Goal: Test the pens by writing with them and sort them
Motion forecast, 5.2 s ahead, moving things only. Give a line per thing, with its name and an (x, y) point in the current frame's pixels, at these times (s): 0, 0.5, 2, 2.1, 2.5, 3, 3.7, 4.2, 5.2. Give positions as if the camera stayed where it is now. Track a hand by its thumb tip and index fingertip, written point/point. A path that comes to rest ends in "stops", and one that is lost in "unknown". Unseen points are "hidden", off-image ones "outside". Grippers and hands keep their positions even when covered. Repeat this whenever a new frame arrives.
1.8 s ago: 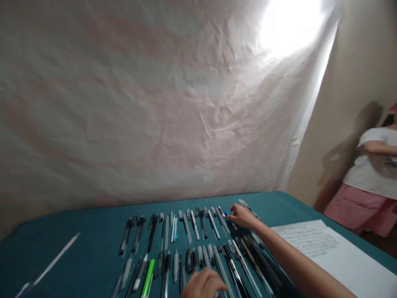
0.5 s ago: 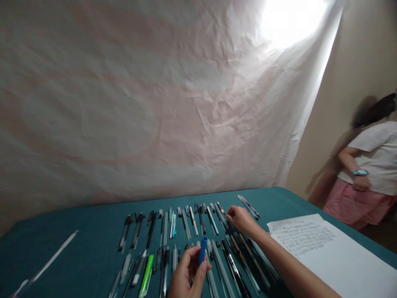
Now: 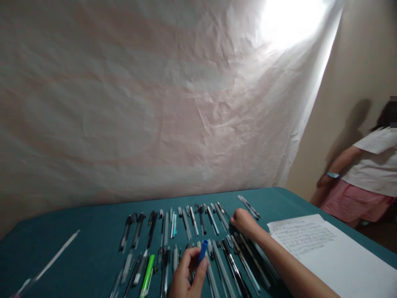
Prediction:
thin dark ink refill: (225, 212) (219, 199) (210, 233) stops
left hand: (206, 260)/(207, 255) (204, 259)/(205, 256) (204, 262)/(204, 259) (205, 262)/(205, 260) (204, 263)/(205, 261) (205, 263)/(206, 263) (205, 263)/(206, 262) (206, 264)/(206, 263) (206, 264)/(207, 266)
right hand: (235, 219)/(234, 223) (218, 212)/(214, 212) (226, 210)/(227, 213) (223, 206)/(221, 208) (219, 214)/(216, 214) (217, 221)/(215, 220) (222, 205)/(219, 212) (222, 209)/(224, 214) (222, 214)/(217, 208)

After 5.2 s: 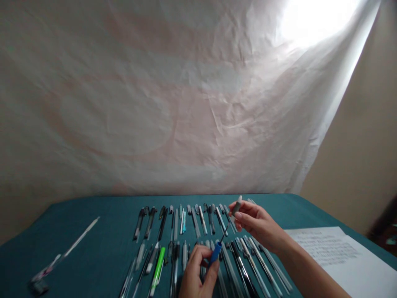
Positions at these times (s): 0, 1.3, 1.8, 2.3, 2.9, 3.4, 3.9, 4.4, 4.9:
grey pen grip with silver tip: (236, 207) (225, 227) (225, 229) (226, 230) (225, 229) (225, 229) (224, 229) (223, 234) (225, 236)
right hand: (236, 214)/(230, 207) (223, 241)/(220, 237) (226, 241)/(220, 239) (227, 241)/(219, 237) (229, 228)/(217, 220) (230, 224)/(218, 219) (230, 223)/(219, 223) (226, 224)/(222, 228) (226, 226)/(226, 232)

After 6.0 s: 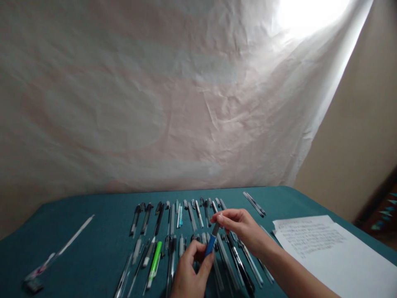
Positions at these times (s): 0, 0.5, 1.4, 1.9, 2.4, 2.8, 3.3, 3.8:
blue pen (barrel): (210, 244) (214, 247) (237, 269) (329, 233) (342, 248) stops
left hand: (213, 253)/(214, 257) (218, 257)/(213, 243) unknown
right hand: (219, 218)/(212, 222) (222, 241)/(211, 232) (234, 259)/(223, 247) (306, 233)/(302, 237) (319, 246)/(322, 255) stops

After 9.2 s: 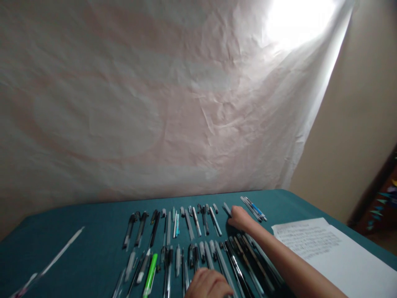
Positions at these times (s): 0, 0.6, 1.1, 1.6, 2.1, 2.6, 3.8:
translucent pen barrel: (228, 212) (209, 230) (197, 243) (170, 237) (174, 240) (182, 245) (194, 249)
thin black ink refill: hidden (205, 235) (192, 250) (213, 253) (212, 247) (208, 246) hidden
right hand: (233, 220)/(232, 217) (216, 252)/(217, 255) (210, 276)/(210, 281) (232, 261)/(227, 268) (231, 253)/(224, 262) (228, 250)/(223, 258) (219, 216)/(218, 216)

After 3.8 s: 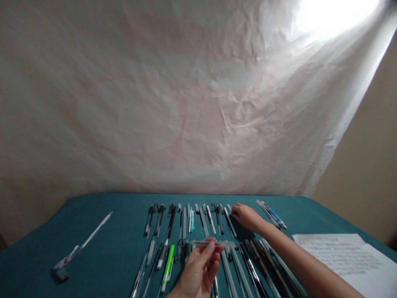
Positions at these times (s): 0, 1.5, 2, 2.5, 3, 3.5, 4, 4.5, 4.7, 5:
right hand: (235, 216)/(233, 216) (240, 251)/(238, 247) (240, 250)/(238, 249) (241, 249)/(237, 250) (239, 251)/(235, 249) (241, 248)/(240, 266) (241, 251)/(241, 265) (241, 252)/(241, 257) (241, 250)/(243, 263) (242, 252)/(240, 253)

